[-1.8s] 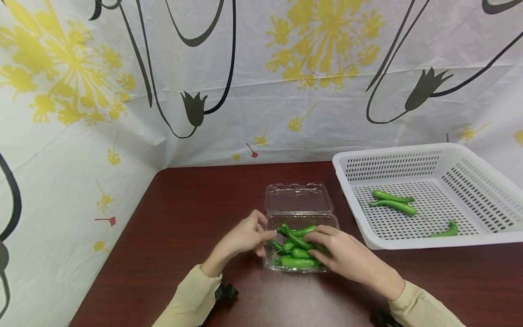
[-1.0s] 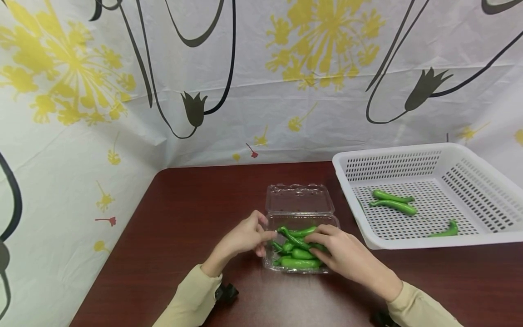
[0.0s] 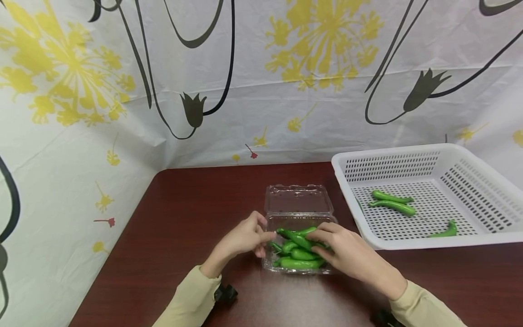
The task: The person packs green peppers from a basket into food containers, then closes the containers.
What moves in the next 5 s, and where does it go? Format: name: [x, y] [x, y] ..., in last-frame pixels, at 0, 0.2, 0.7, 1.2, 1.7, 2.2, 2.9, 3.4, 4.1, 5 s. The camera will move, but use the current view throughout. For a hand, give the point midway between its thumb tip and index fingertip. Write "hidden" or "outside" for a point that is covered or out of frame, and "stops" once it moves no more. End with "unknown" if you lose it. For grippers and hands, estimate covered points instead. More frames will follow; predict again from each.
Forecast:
right hand: [313, 244] [314, 243] [318, 237] [326, 228] [332, 220] [340, 213] [351, 204] [356, 200] [363, 197] [370, 195]

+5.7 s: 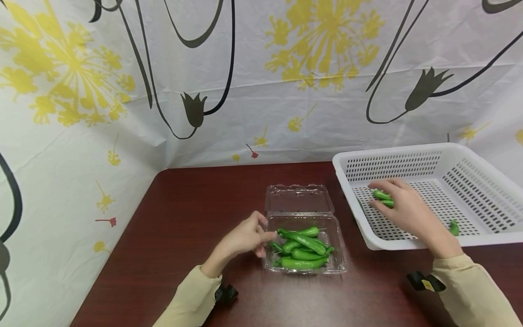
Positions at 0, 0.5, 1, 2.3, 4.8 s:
right hand: [374, 195] [374, 201] [373, 208] [379, 210] unknown

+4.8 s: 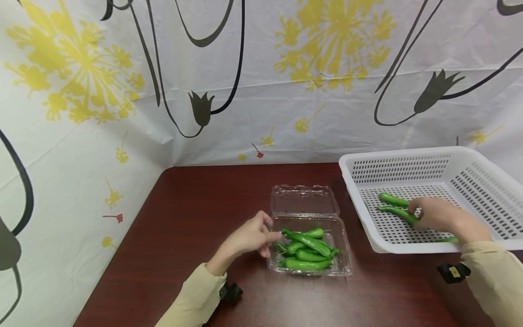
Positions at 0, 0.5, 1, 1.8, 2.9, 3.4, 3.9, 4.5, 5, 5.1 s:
curved green pepper: hidden hidden hidden [393, 205] [394, 195] [394, 192] [391, 192] [383, 194] [375, 196] [373, 197]

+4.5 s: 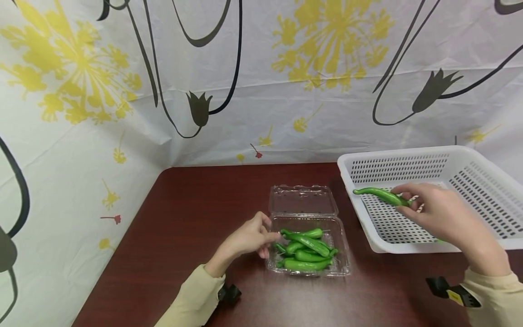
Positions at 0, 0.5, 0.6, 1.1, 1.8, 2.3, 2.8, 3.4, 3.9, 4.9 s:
curved green pepper: [382, 193] [374, 196] [371, 197] [361, 202] [352, 205] [345, 207] [339, 209] [332, 214] [325, 219] [315, 230]
right hand: [399, 203] [390, 206] [388, 207] [378, 211] [370, 212] [362, 214] [355, 217] [348, 222] [343, 226] [331, 233]

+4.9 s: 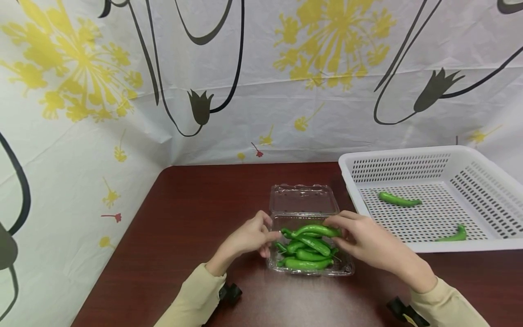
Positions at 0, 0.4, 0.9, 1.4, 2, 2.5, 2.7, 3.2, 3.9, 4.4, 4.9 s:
curved green pepper: [316, 229] [312, 233] [308, 240] [306, 240] [304, 246] [300, 246] [302, 244] stops
right hand: [332, 232] [328, 235] [324, 242] [323, 242] [320, 250] [317, 254] [322, 257] [325, 255] [324, 254] stops

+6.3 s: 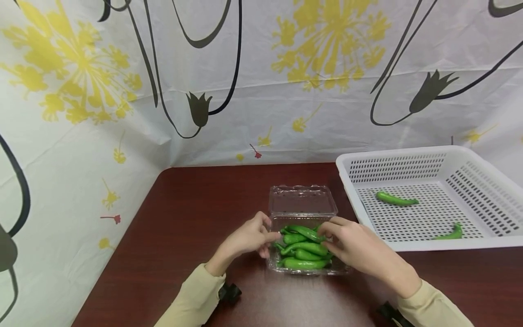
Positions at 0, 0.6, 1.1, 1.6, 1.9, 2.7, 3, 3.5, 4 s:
right hand: [325, 242] [335, 227] [344, 221] [353, 216] [356, 214] [365, 212] [371, 210] [380, 207] [385, 203]

